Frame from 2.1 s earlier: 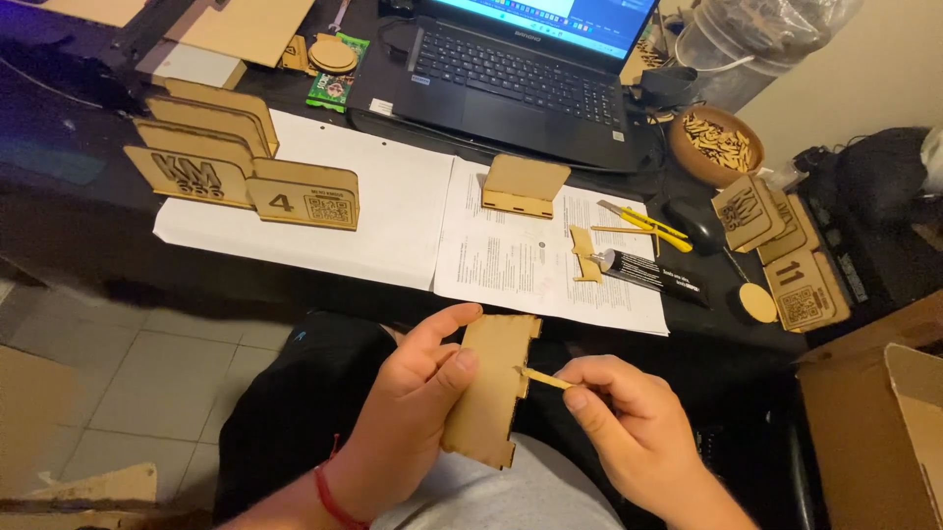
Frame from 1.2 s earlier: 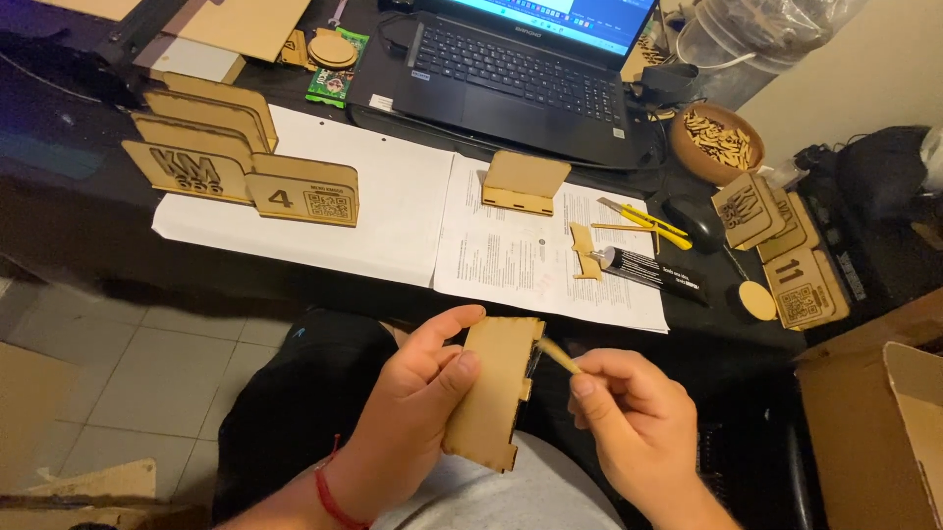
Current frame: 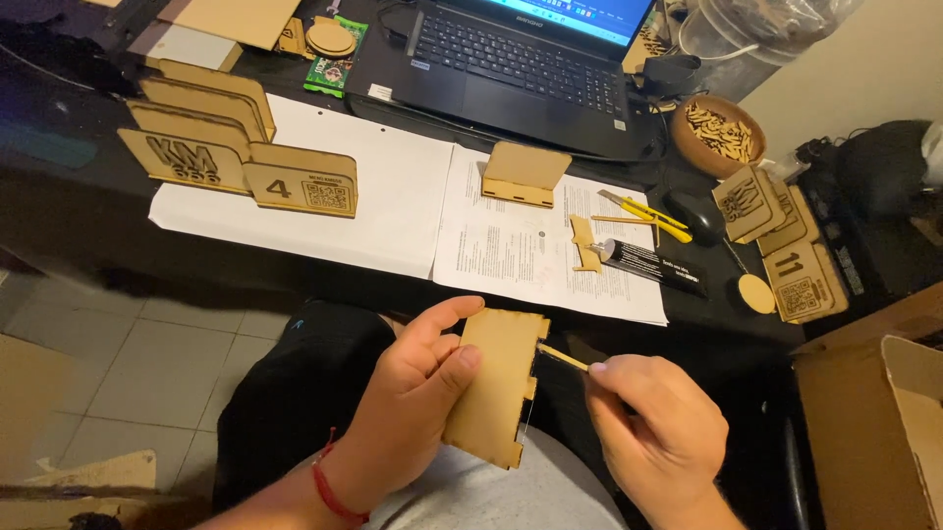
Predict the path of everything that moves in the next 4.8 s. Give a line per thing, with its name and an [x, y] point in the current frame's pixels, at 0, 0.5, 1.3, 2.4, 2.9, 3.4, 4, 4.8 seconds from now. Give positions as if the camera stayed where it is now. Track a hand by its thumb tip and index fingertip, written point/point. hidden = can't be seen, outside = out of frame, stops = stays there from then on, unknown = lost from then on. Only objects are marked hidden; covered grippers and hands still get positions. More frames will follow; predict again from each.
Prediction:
thin wooden glue applicator stick: [567, 359] [567, 366] [579, 360] [569, 366] [566, 367] [556, 395] [571, 410] [572, 458]
left hand: [473, 349]/[481, 307] [474, 351]/[478, 309] [475, 356]/[479, 312] [497, 362]/[531, 343] [494, 359]/[528, 340] [491, 356]/[521, 331] [480, 347]/[505, 317] [476, 351]/[503, 318]
right hand: [593, 376]/[595, 377] [593, 385]/[595, 379] [602, 379]/[600, 377] [587, 397]/[583, 378] [586, 400]/[580, 379] [578, 419]/[582, 399] [593, 435]/[598, 414] [595, 475]/[597, 450]

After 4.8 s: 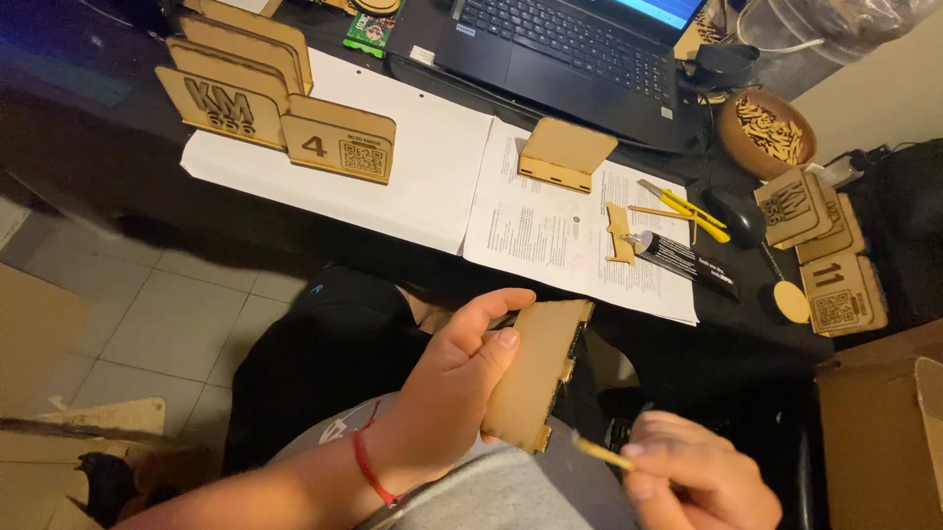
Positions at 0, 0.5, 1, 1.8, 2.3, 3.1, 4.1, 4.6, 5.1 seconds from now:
wooden panel engraved with 12 and a QR code: [535, 374] [536, 377] [539, 377] [530, 355] [524, 318] [520, 322] [539, 344] [537, 335] [555, 331]
thin wooden glue applicator stick: [604, 453] [589, 412] [583, 420] [600, 433] [609, 429] [628, 394] [640, 344] [675, 323] [709, 340]
left hand: [510, 334]/[538, 303] [507, 333]/[531, 302] [512, 336]/[539, 306] [494, 318]/[509, 283] [489, 299]/[483, 249] [484, 301]/[484, 251] [507, 319]/[505, 261] [515, 318]/[524, 292] [505, 374]/[514, 397]
right hand: [627, 473]/[632, 449] [613, 429]/[617, 422] [604, 440]/[608, 426] [633, 458]/[624, 441] [632, 450]/[628, 435] [651, 415]/[652, 402] [679, 375]/[662, 355] [700, 356]/[696, 329] [718, 370]/[723, 343]

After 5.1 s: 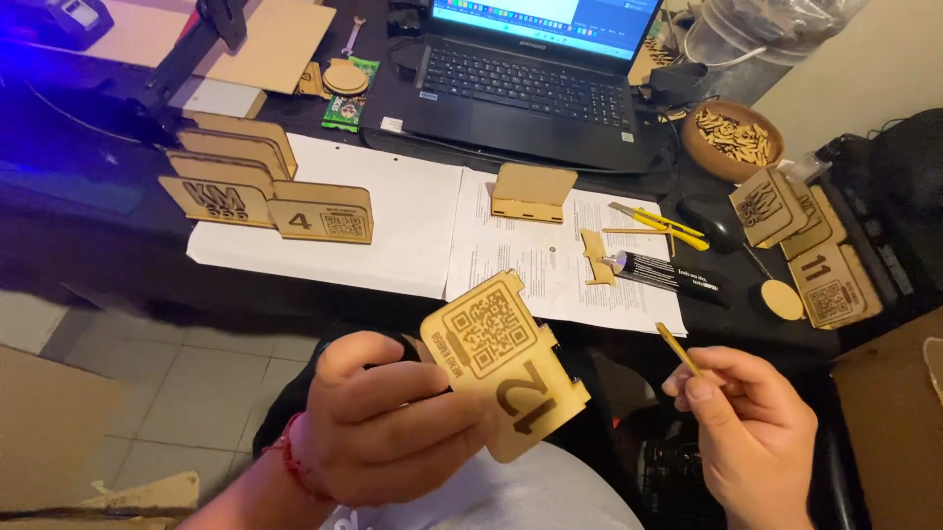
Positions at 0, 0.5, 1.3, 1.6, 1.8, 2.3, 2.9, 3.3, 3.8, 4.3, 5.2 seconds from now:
wooden panel engraved with 12 and a QR code: [504, 364] [438, 297] [483, 192] [550, 151] [562, 164] [537, 189] stops
thin wooden glue applicator stick: [679, 350] [711, 296] [628, 233] [628, 225] stops
left hand: [462, 409]/[472, 430] [389, 325]/[395, 317] [439, 196]/[441, 189] [527, 159]/[530, 148] [540, 154]/[570, 130] [501, 182]/[501, 185] [497, 189]/[503, 189] [491, 189]/[500, 190] [481, 191]/[496, 197] [481, 195]/[498, 197] [507, 190]/[503, 195]
right hand: [694, 379]/[697, 351] [732, 314]/[726, 306] [638, 235]/[627, 232] [654, 203]/[649, 182] [591, 179]/[583, 161] [572, 191]/[567, 184] [572, 195]/[565, 189] [569, 193]/[562, 186] [568, 200]/[566, 195] [570, 203]/[567, 200] [582, 174]/[584, 176]

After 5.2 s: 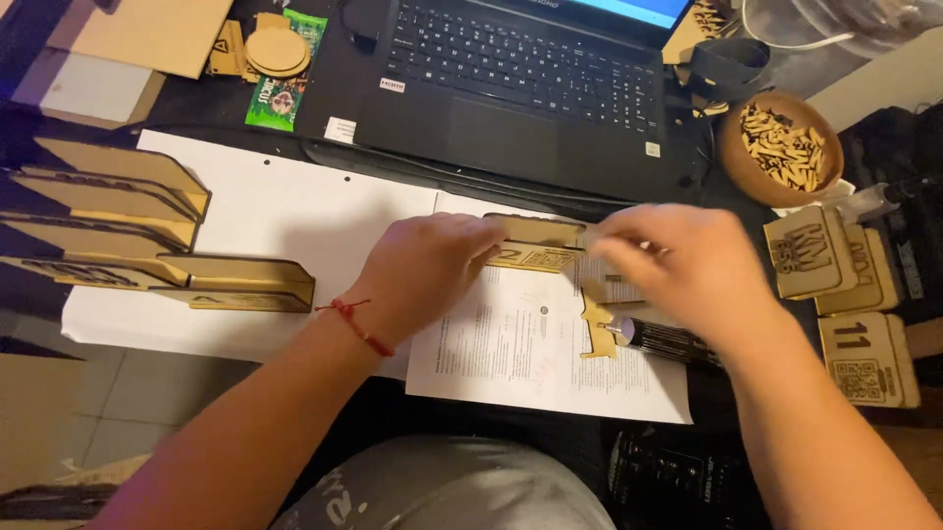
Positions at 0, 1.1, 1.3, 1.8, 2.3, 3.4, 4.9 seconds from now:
wooden panel engraved with 12 and a QR code: [530, 256] [538, 315] [551, 308] [575, 401] [576, 432] [564, 430] [510, 409]
slotted wooden base with upright panel: [536, 233] [576, 293] [595, 300] [629, 405] [634, 441] [611, 437] [549, 421]
left hand: [490, 251]/[486, 257] [510, 275]/[542, 306] [577, 367]/[597, 220] outside/[636, 341] outside/[627, 368] [560, 518]/[612, 351] [514, 366]/[529, 338]
right hand: [591, 248]/[594, 242] [572, 346]/[549, 222] [571, 377]/[561, 236] [570, 491]/[606, 305] [570, 526]/[607, 351] outside/[575, 329] outside/[730, 414]

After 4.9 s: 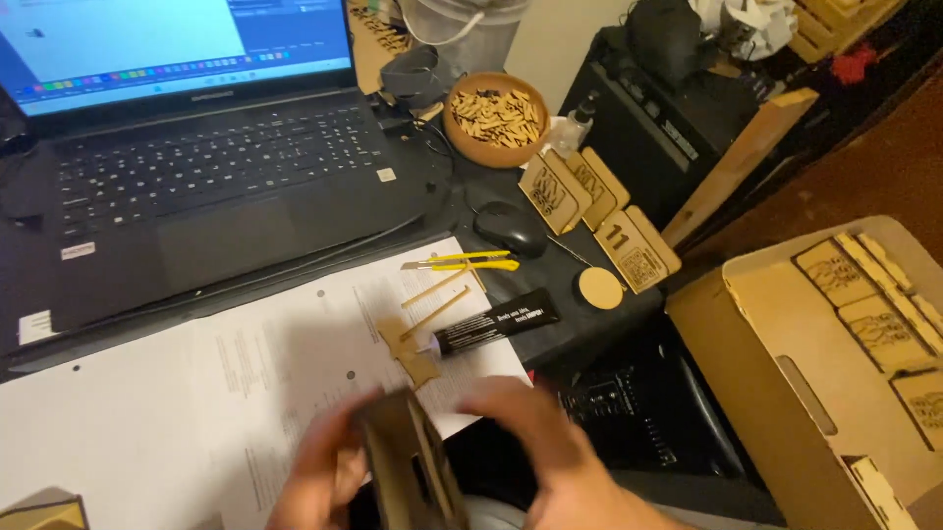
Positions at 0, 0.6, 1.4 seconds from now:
wooden panel engraved with 12 and a QR code: [383, 471] [707, 324] [645, 277]
slotted wooden base with upright panel: [420, 459] [743, 302] [669, 267]
left hand: [364, 430]/[372, 392] [644, 337]/[623, 287] [598, 337]/[597, 291]
right hand: outside/[466, 397] [780, 359]/[775, 350] [698, 301]/[694, 295]

